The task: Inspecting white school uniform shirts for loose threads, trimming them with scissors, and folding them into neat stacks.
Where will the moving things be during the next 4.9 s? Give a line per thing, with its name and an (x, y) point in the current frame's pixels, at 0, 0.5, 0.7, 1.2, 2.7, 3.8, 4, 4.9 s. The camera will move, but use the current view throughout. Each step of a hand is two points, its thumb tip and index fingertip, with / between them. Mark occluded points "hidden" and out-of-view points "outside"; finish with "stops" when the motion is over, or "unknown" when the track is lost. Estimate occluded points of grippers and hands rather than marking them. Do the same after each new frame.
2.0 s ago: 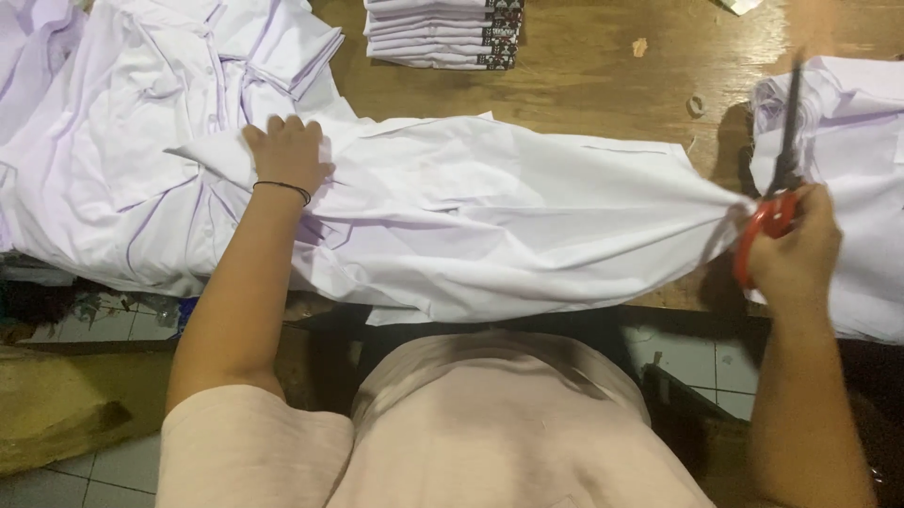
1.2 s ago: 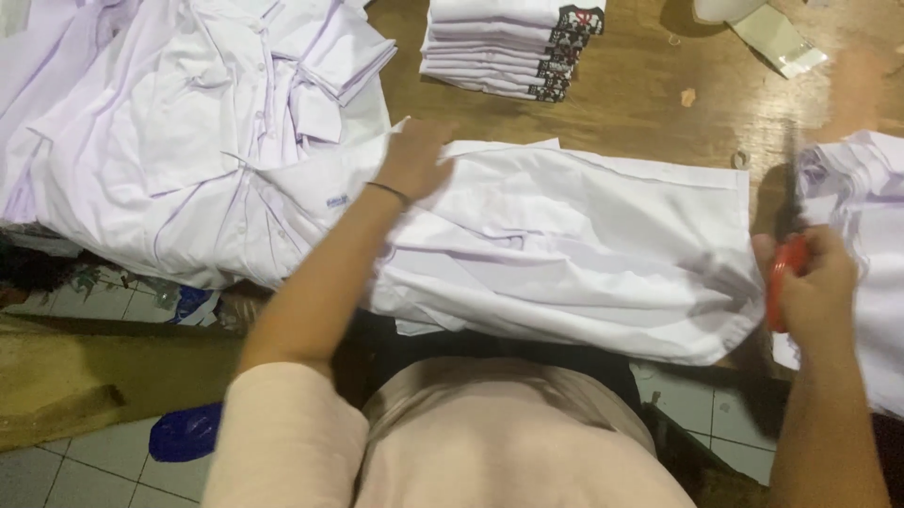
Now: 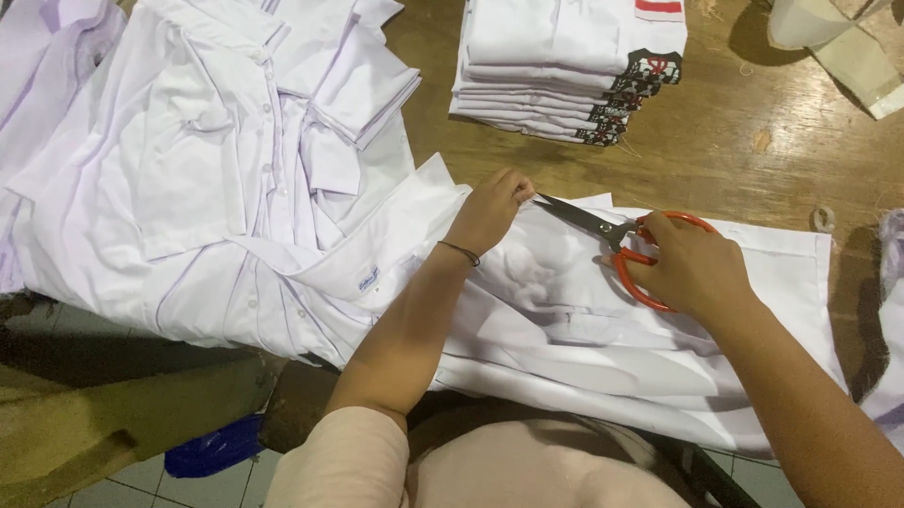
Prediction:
red-handled scissors: (621, 236) (615, 233) (614, 232) (632, 219) (582, 235) (542, 217) (537, 215) (684, 244)
left hand: (525, 188)/(522, 200) (523, 187)/(523, 200) (525, 186)/(524, 199) (469, 171)/(482, 153) (473, 197)/(473, 198) (465, 184)/(465, 183) (465, 184)/(465, 183) (444, 154)/(448, 171)
right hand: (617, 256)/(649, 241) (616, 248)/(648, 245) (616, 248)/(655, 252) (622, 249)/(661, 220) (580, 261)/(606, 240) (546, 246)/(564, 214) (540, 242)/(556, 212) (680, 264)/(690, 254)

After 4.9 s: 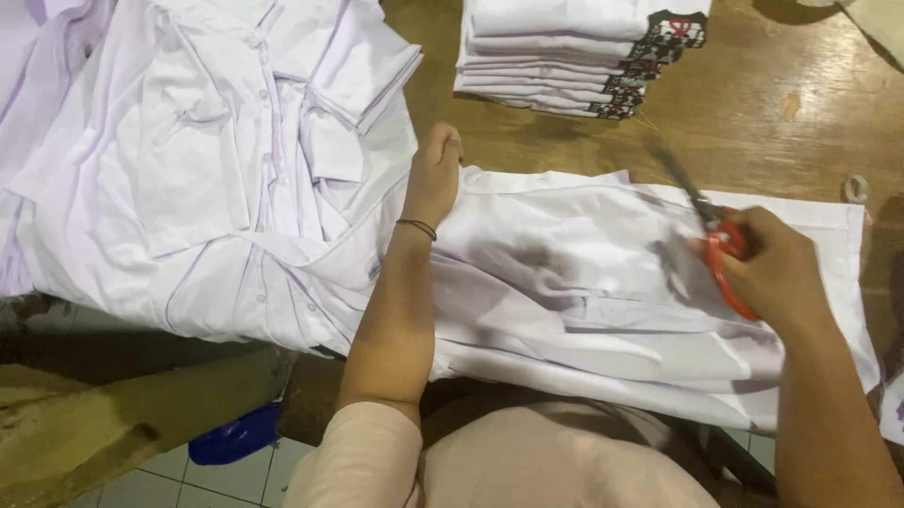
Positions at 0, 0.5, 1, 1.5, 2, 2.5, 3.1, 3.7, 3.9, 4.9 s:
red-handled scissors: (710, 223) (833, 281) (840, 285) (886, 297) (891, 312) (842, 210) (817, 164) (786, 301) (748, 334) (803, 279)
white uniform shirt: (579, 289) (582, 292) (593, 295) (607, 295) (633, 299) (611, 297) (590, 295) (585, 299) (596, 309) (593, 315)
left hand: (451, 136)/(456, 154) (606, 214)/(620, 173) (592, 241)/(618, 218) (728, 230)/(747, 204) (735, 187)/(735, 145) (616, 343)/(624, 315) (611, 327)/(622, 320) (614, 308)/(607, 310) (617, 311)/(613, 317) (542, 314)/(553, 315)
right hand: (706, 245)/(716, 233) (817, 298)/(822, 317) (832, 298)/(821, 313) (890, 323)/(852, 319) (902, 328)/(848, 317) (824, 233)/(853, 236) (821, 197)/(835, 194) (808, 343)/(827, 315) (771, 370)/(789, 327) (815, 316)/(832, 285)

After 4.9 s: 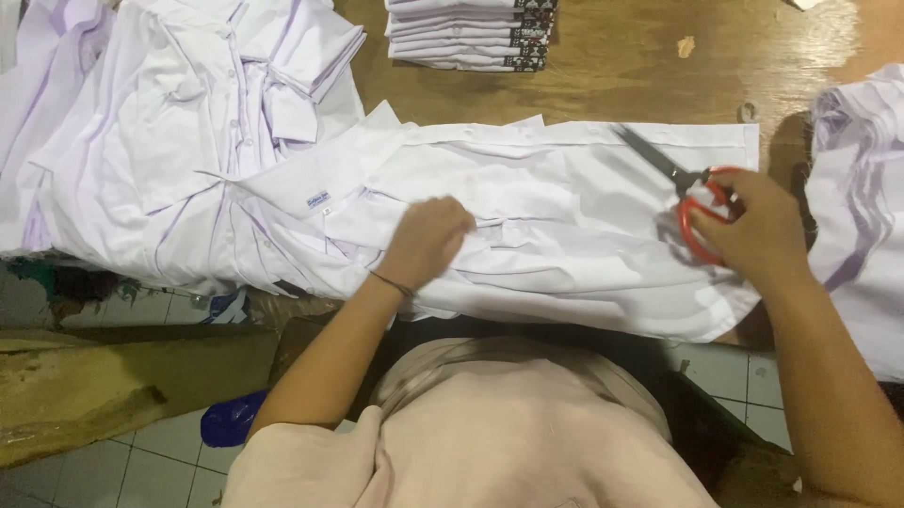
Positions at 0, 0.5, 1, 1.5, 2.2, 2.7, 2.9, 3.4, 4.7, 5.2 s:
red-handled scissors: (688, 185) (641, 90) (622, 76) stops
left hand: (458, 230)/(468, 232) (459, 243)/(460, 193) (439, 181)/(442, 181) (371, 154)/(407, 141) (373, 154)/(386, 154) (384, 127)/(391, 124) (380, 147)/(397, 108) (590, 246)/(591, 245) (588, 250)/(589, 256) (582, 255)/(583, 267)
right hand: (694, 213)/(708, 184) (661, 106)/(666, 90) (637, 92)/(637, 62) (629, 244)/(635, 259) (703, 290)/(709, 288) (755, 275)/(759, 274) (710, 306)/(721, 301) (622, 256)/(619, 250) (621, 243)/(622, 244) (737, 199)/(734, 205)

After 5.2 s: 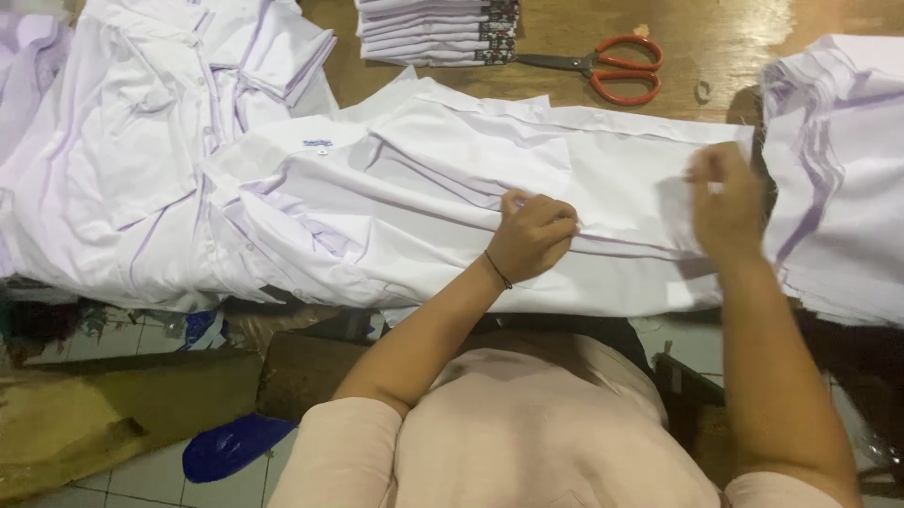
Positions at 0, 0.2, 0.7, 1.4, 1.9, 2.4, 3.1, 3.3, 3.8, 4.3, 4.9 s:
red-handled scissors: (589, 66) (589, 66) (589, 66) (589, 66) (589, 66) (589, 66) (589, 66) (589, 66) (589, 66) (589, 66) (613, 91)
white uniform shirt: (494, 202) (495, 206) (496, 208) (506, 206) (507, 191) (489, 140) (477, 157) (479, 150) (478, 136) (459, 132) (447, 107)
left hand: (566, 226)/(569, 236) (560, 234)/(567, 239) (545, 224)/(560, 220) (355, 153)/(327, 129) (336, 147)/(314, 126) (278, 96)/(242, 97) (267, 162)/(260, 168) (250, 171)/(244, 184) (520, 238)/(519, 201) (553, 175)/(561, 150) (499, 173)/(498, 122)
right hand: (702, 161)/(700, 167) (803, 163)/(801, 171) (690, 278)/(697, 247) (738, 221)/(741, 223) unknown

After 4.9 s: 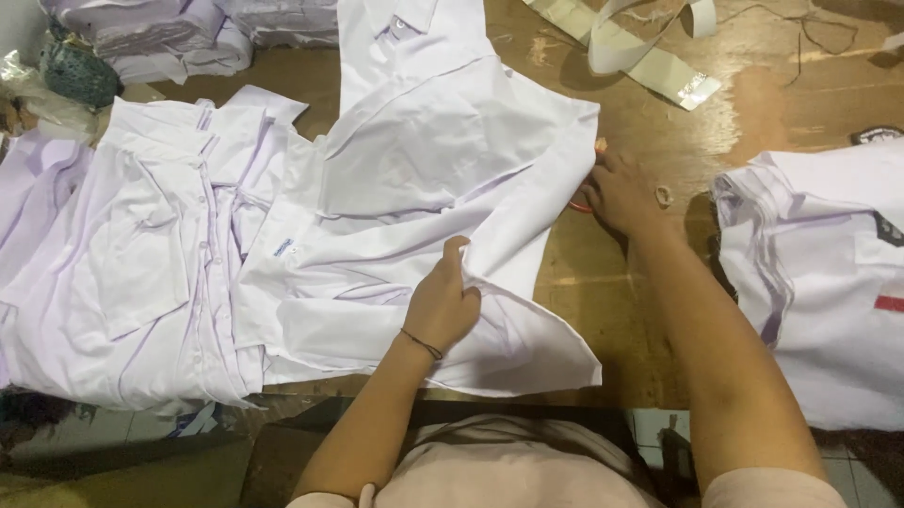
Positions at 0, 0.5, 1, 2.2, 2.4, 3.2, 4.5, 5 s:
red-handled scissors: (582, 195) (659, 172) (700, 281) (530, 351) (538, 352) (533, 350) (519, 346) (570, 342)
white uniform shirt: (424, 226) (426, 227) (450, 240) (438, 260) (446, 262) (439, 265) stops
left hand: (470, 292)/(468, 244) (513, 312)/(523, 290) (591, 401)/(648, 395) (442, 349)/(435, 334) (435, 348)/(434, 343) (353, 468)/(373, 436) (330, 377)/(360, 370) (356, 380)/(363, 373)
right hand: (586, 189)/(590, 173) (680, 200)/(699, 202) (685, 316)/(698, 305) (509, 381)/(545, 372) (517, 377)/(547, 370) (529, 375)/(542, 366) (537, 386)/(543, 355) (557, 371)/(587, 354)

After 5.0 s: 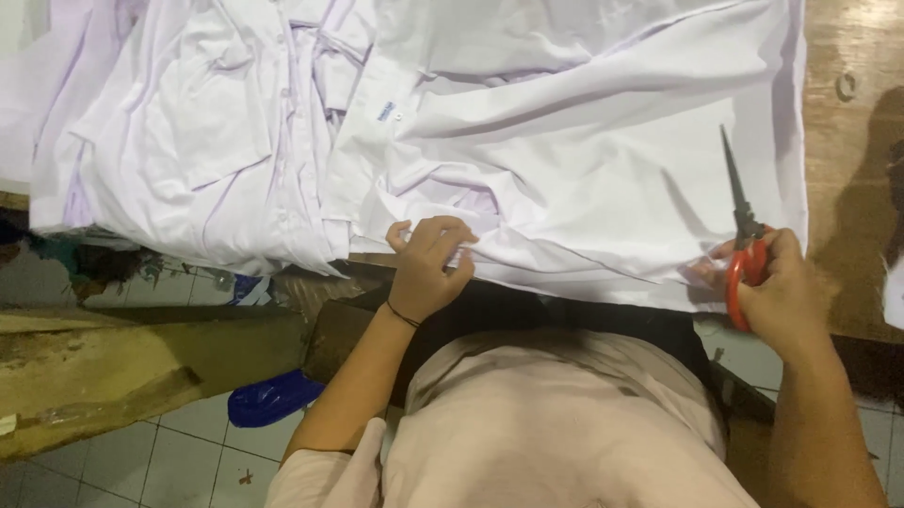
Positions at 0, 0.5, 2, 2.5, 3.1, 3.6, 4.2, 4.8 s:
red-handled scissors: (747, 231) (861, 248) (881, 288) outside outside outside (841, 331) (864, 307)
white uniform shirt: (579, 134) (596, 137) (614, 154) (636, 156) (634, 150) (633, 148) (614, 143) (624, 147)
left hand: (468, 252)/(475, 245) (574, 252)/(578, 252) (762, 334)/(780, 303) (848, 331)/(872, 317) (810, 311)/(831, 275) (778, 281)/(792, 272) (731, 237)/(718, 240) (788, 233)/(760, 236)
right hand: (699, 269)/(742, 255) (777, 280)/(859, 272) (821, 301)/(846, 309) (841, 324)/(880, 325) (822, 307)/(897, 301) (822, 311)/(882, 302) (811, 391)/(864, 352) (848, 361)/(895, 336)

